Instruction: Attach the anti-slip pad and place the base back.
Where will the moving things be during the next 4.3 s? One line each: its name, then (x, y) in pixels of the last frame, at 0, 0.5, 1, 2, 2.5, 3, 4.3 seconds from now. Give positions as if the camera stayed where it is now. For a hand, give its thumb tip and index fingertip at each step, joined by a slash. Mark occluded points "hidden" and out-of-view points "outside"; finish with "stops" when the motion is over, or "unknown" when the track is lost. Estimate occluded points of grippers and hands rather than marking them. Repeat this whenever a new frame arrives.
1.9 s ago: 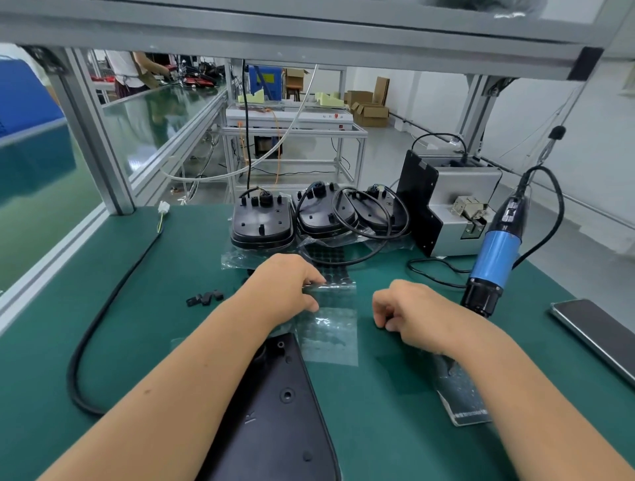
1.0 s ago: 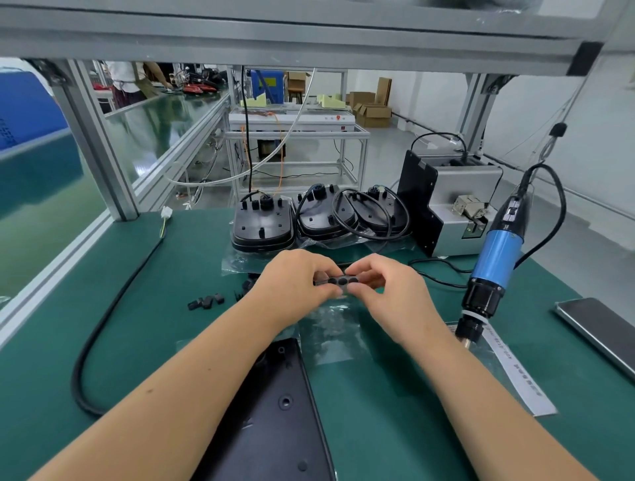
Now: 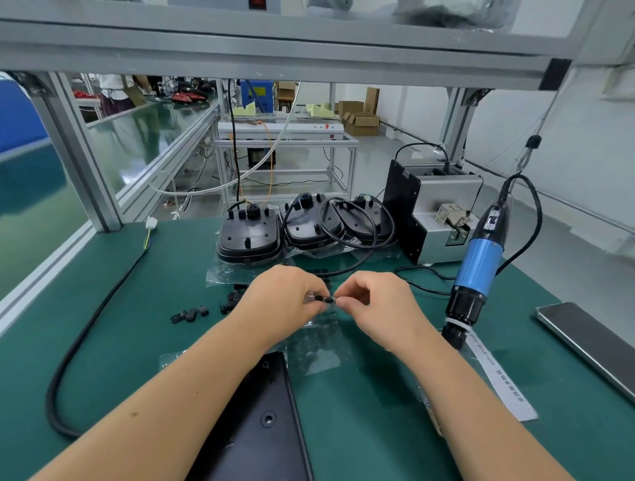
clear sheet of black anti-slip pads: (322, 319) (324, 318) (325, 319) (267, 339) stops
small round black anti-slip pad: (334, 300) (336, 300) (343, 294) (268, 411) (270, 416) (268, 419) (273, 407)
left hand: (329, 299)/(331, 296) (328, 300)/(330, 296) (326, 300)/(326, 289) (245, 293)/(258, 278) (252, 317)/(264, 302) stops
right hand: (335, 299)/(335, 302) (338, 296)/(338, 297) (346, 291)/(345, 296) (261, 408)/(265, 420) (263, 409)/(260, 423) (263, 414)/(266, 426) (261, 399)/(284, 391)

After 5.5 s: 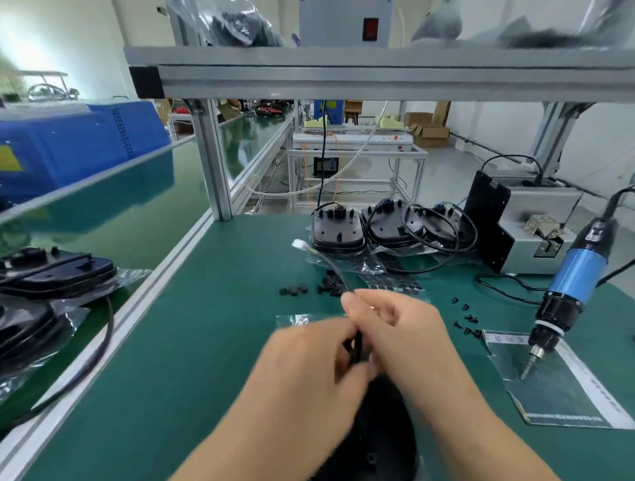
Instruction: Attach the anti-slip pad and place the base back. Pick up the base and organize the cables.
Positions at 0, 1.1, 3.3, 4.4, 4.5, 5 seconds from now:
black plastic base with cable: (377, 431) (271, 372) outside hidden hidden hidden
black plastic base with cable: (337, 229) (337, 229) (337, 229) (345, 227) (345, 225) (374, 231)
left hand: (375, 360)/(367, 354) (258, 332)/(260, 331) outside (345, 221)/(320, 238) (344, 218)/(330, 234) (359, 227)/(341, 251)
right hand: (343, 291)/(341, 289) (295, 337)/(285, 298) (228, 315)/(208, 312) (382, 263)/(368, 258) (379, 265)/(367, 261) (388, 242)/(382, 235)

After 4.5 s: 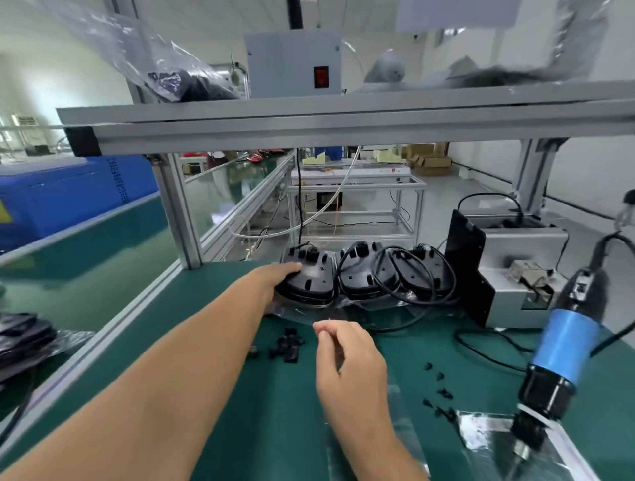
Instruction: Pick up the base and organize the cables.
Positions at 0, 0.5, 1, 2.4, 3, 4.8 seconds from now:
black plastic base with cable: (308, 276) (307, 297) (300, 323) outside stops
left hand: (309, 266)/(297, 283) (294, 290)/(286, 313) (243, 220)/(252, 219) (210, 346)/(230, 340) (231, 225)/(241, 245) (205, 310)/(193, 331)
right hand: (323, 333)/(309, 328) (324, 309)/(330, 295) (321, 322)/(320, 306) (314, 274)/(288, 318) (93, 338)/(52, 370) outside

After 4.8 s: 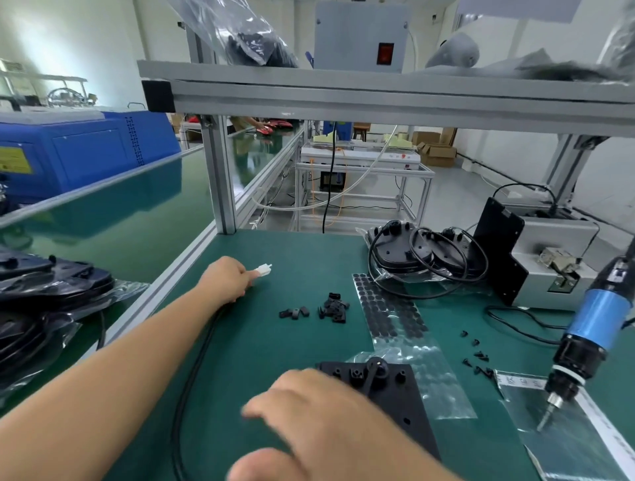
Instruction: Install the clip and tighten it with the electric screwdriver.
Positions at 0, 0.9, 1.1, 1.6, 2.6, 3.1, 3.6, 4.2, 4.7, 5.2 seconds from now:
blue and black electric screwdriver: (598, 318) (598, 318) (598, 318) (598, 318) (598, 318) (598, 318) (598, 318) (587, 297) (616, 291) (619, 293)
small black cable clip: hidden (321, 324) (352, 356) (350, 355) (352, 366) (354, 373) stops
small black screw: hidden hidden hidden hidden hidden hidden hidden (498, 345) (455, 341) (461, 344)
left hand: (256, 271)/(246, 289) (327, 316)/(330, 320) (362, 345)/(354, 345) (360, 344)/(350, 351) (357, 359)/(359, 356) (387, 309)/(383, 317) (454, 347)/(471, 350) (484, 345)/(494, 350) (448, 347)/(461, 341) (458, 355)/(463, 345)
right hand: outside/(230, 434) (364, 373)/(360, 364) (361, 367)/(363, 364) (360, 362)/(364, 362) (361, 357)/(370, 360) (430, 300)/(426, 309) (622, 306)/(614, 310) (584, 283)/(554, 297) (629, 283)/(569, 276) outside/(571, 276)

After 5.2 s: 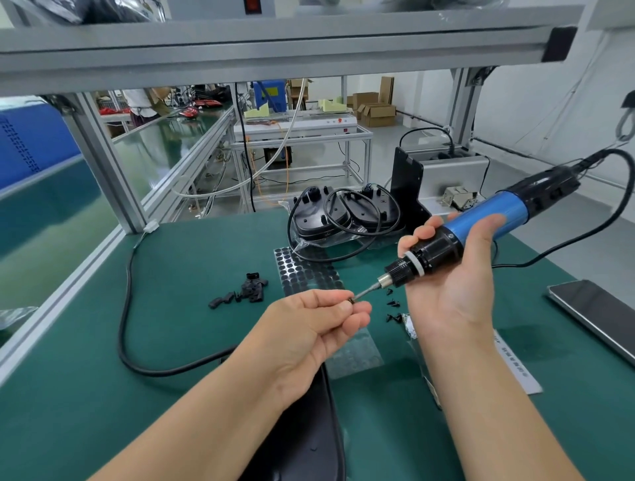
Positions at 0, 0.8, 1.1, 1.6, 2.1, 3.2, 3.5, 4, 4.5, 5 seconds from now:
blue and black electric screwdriver: (484, 220) (381, 189) (301, 192) (273, 211) (249, 229) (233, 237) (238, 238) (241, 234) (260, 226) (261, 230)
small black cable clip: (255, 352) (255, 352) (256, 354) (264, 357) (268, 356) (290, 350) (291, 351) (289, 355) (294, 352) (296, 354)
small black screw: (352, 300) (319, 335) (271, 341) (259, 349) (264, 349) (286, 347) (291, 347) (292, 349) stops
left hand: (350, 311)/(355, 300) (256, 327)/(263, 339) (250, 344)/(252, 345) (264, 339)/(252, 351) (279, 338)/(253, 350) (290, 332)/(279, 343) (294, 329)/(277, 344) (292, 332)/(283, 349) (295, 335)/(291, 350) (297, 337)/(296, 353)
right hand: (490, 210)/(444, 212) (409, 183)/(349, 197) (332, 177)/(270, 207) (287, 204)/(249, 236) (248, 216)/(233, 236) (262, 219)/(232, 234) (266, 220)/(236, 233) (269, 212)/(241, 233) (285, 203)/(250, 225) (299, 198)/(228, 216)

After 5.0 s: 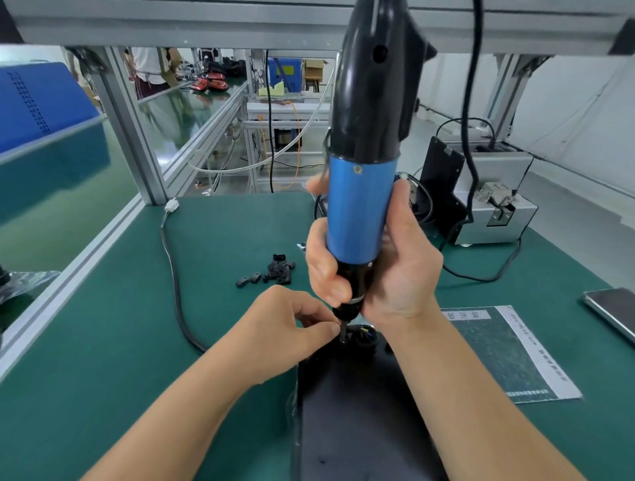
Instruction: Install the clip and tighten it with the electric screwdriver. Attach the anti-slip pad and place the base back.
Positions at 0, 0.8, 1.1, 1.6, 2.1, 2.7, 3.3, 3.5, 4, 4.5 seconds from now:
black plastic base with cable: (362, 415) (342, 415) (333, 410) (328, 413) (329, 398) stops
clear sheet of black anti-slip pads: (303, 248) (303, 248) (303, 248) (303, 248) (303, 248) (371, 297) (366, 306) (364, 307) (360, 308) (357, 306)
blue and black electric screwdriver: (358, 208) (421, 161) (441, 192) (503, 225) (536, 238) stops
small black cable clip: (342, 341) (305, 346) stops
small black screw: (342, 339) (305, 345) stops
left hand: (337, 323)/(342, 340) (331, 329)/(342, 340) (315, 358)/(326, 337) (310, 361)/(314, 351) (351, 287)/(336, 281) (355, 305)/(354, 301) (352, 298)/(355, 304) (353, 283)/(360, 303) (347, 288)/(355, 300) (346, 289)/(353, 300)
right hand: (383, 177)/(299, 191) (443, 136)/(328, 135) (461, 167)/(415, 200) (515, 208)/(481, 230) (456, 234)/(453, 212) (358, 300)/(356, 276) (354, 294)/(360, 291) (354, 295)/(363, 295) (357, 294)/(359, 288) (355, 292)/(361, 293)

